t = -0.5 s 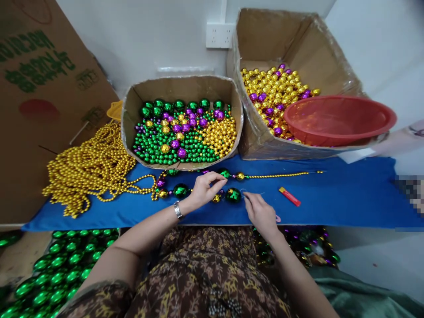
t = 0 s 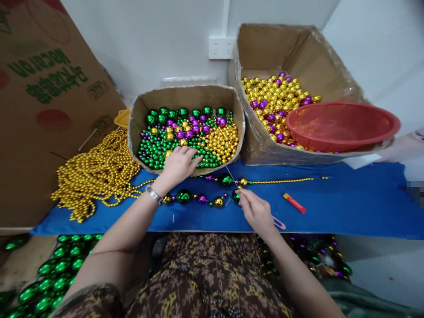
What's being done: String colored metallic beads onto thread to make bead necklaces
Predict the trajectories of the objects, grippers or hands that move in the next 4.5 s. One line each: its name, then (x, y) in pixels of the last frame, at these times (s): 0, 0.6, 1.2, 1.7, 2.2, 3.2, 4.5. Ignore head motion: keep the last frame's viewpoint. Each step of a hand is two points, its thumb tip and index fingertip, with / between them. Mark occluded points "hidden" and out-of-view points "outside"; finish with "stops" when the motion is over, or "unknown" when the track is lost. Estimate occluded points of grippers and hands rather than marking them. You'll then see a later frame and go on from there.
long metal beading needle: (232, 177) (222, 186) (223, 187) (226, 190) (227, 176) (224, 179) (227, 171)
medium purple bead: hidden (206, 163) (209, 167) (219, 179) (234, 185) (231, 188) (238, 186)
small green bead: hidden hidden hidden hidden hidden (213, 164) (229, 179)
left hand: (202, 162)/(201, 159) (204, 156)/(207, 155) (211, 165)/(209, 160) (222, 180)/(212, 160) (203, 153)/(205, 151) (212, 165)/(215, 158) (195, 135)/(194, 130)
right hand: (240, 196)/(234, 190) (234, 201)/(227, 198) (234, 202)/(228, 199) (233, 200)/(227, 198) (240, 195)/(235, 196) (238, 198)/(233, 197) (244, 195)/(238, 195)

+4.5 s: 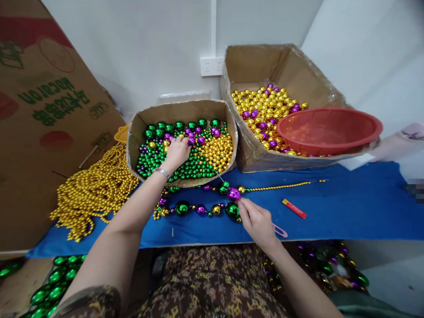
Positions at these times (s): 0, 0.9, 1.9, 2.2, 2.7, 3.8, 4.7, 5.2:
medium purple bead: (234, 194) (229, 195) (229, 195) (229, 196) (229, 197) (228, 199) stops
medium gold bead: hidden (200, 159) (214, 177) (215, 179) (213, 180) (213, 183) (211, 182) (215, 184)
left hand: (190, 147)/(190, 141) (198, 155)/(198, 153) (215, 177)/(214, 170) (217, 179)/(214, 171) (215, 180)/(213, 174) (216, 181)/(213, 176) (215, 181)/(211, 176) (216, 190)/(214, 174)
right hand: (240, 204)/(235, 203) (235, 204)/(230, 204) (236, 204)/(231, 202) (236, 204)/(232, 202) (236, 206)/(232, 204) (235, 207)/(232, 207) (237, 211)/(229, 203) (229, 207)/(231, 194)

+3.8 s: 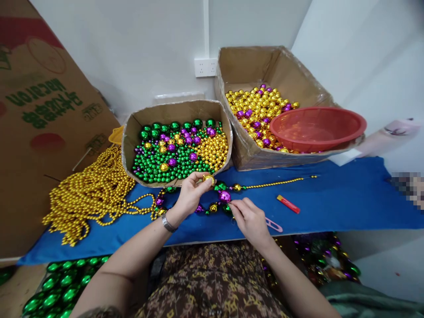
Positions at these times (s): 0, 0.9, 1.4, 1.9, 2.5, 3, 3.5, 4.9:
right hand: (231, 204)/(228, 205) (233, 208)/(225, 200) (226, 204)/(227, 191) (227, 205)/(227, 193) (229, 207)/(229, 197) (230, 207)/(229, 197) (234, 205)/(231, 196) (256, 195)/(250, 186)

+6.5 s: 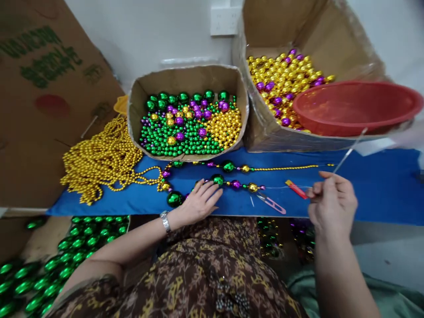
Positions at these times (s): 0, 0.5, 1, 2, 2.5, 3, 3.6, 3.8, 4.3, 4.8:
long metal beading needle: (348, 153) (333, 151) (299, 154) (383, 165) (404, 167) (408, 149) (296, 152) (287, 151) (255, 148) (241, 150)
multicolored bead necklace strand: (192, 193) (193, 191) (186, 183) (183, 187) (184, 188) stops
large green bead: (217, 181) (204, 188) stops
large green bead: hidden hidden hidden hidden hidden hidden hidden (182, 94) (199, 87) (215, 128)
left hand: (217, 205)/(222, 190) (168, 184)/(171, 181) (237, 205)/(241, 189) (251, 199)/(245, 195) (253, 208)/(256, 191) (233, 207)/(239, 203) (178, 102)/(179, 102) (185, 96)/(183, 92) (206, 91)/(199, 84) (213, 122)/(222, 118)
right hand: (328, 173)/(321, 173) (315, 174)/(308, 173) (288, 179)/(279, 175) (357, 175)/(351, 179) (374, 177)/(366, 180) (373, 171)/(360, 172) (293, 174)/(286, 170) (287, 171)/(280, 170) (261, 166)/(254, 163) (254, 165)/(248, 158)

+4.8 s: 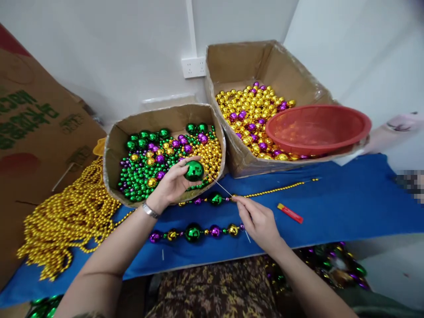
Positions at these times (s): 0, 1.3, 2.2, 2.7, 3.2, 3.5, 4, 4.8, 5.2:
long metal beading needle: (224, 189) (224, 189) (225, 190) (224, 191) (227, 192) (228, 192) (231, 193) (219, 204) (218, 204)
large green bead: (193, 171) (234, 201) (238, 204) (238, 206) (236, 211) (235, 221) (235, 232) stops
small gold bead: hidden hidden hidden (210, 177) (224, 197) hidden hidden hidden hidden
medium purple bead: hidden (187, 181) (187, 181) (187, 181) (187, 181) (187, 181) (192, 183) (199, 186) (200, 186)
left hand: (190, 166)/(200, 158) (216, 193)/(217, 178) (209, 171)/(210, 167) (211, 178)/(211, 175) (226, 196)/(222, 192) (229, 206)/(229, 206) (205, 187)/(206, 181) (198, 183)/(197, 178) (202, 184)/(198, 178)
right hand: (239, 205)/(232, 197) (245, 209)/(238, 206) (247, 211)/(241, 208) (246, 213)/(240, 209) (243, 215)/(240, 213) (247, 218)/(244, 217) (240, 211)/(234, 210) (234, 217)/(229, 216) (234, 218)/(229, 217)

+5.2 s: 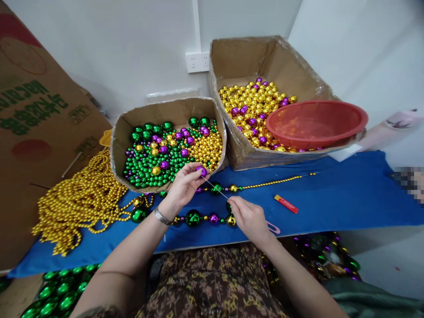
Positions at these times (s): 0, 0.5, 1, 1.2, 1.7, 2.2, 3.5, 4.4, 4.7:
long metal beading needle: (217, 190) (222, 193) (223, 195) (223, 195) (229, 197) (215, 186) (230, 183) (254, 187) (262, 189)
medium purple bead: (201, 172) (209, 179) (209, 181) (208, 182) (223, 191) (223, 192) (238, 188) (256, 192) (253, 195)
left hand: (203, 170)/(199, 165) (211, 179)/(207, 170) (210, 180)/(206, 170) (210, 180)/(206, 172) (212, 186)/(210, 176) (186, 173)/(188, 175) (228, 178)/(226, 175) (262, 181)/(262, 182) (261, 187)/(263, 189)
right hand: (232, 202)/(227, 203) (233, 202)/(228, 203) (233, 204)/(228, 203) (233, 204)/(228, 204) (234, 202)/(229, 202) (234, 203)/(230, 204) (247, 195)/(241, 191) (256, 195)/(254, 199) (263, 194)/(260, 190)

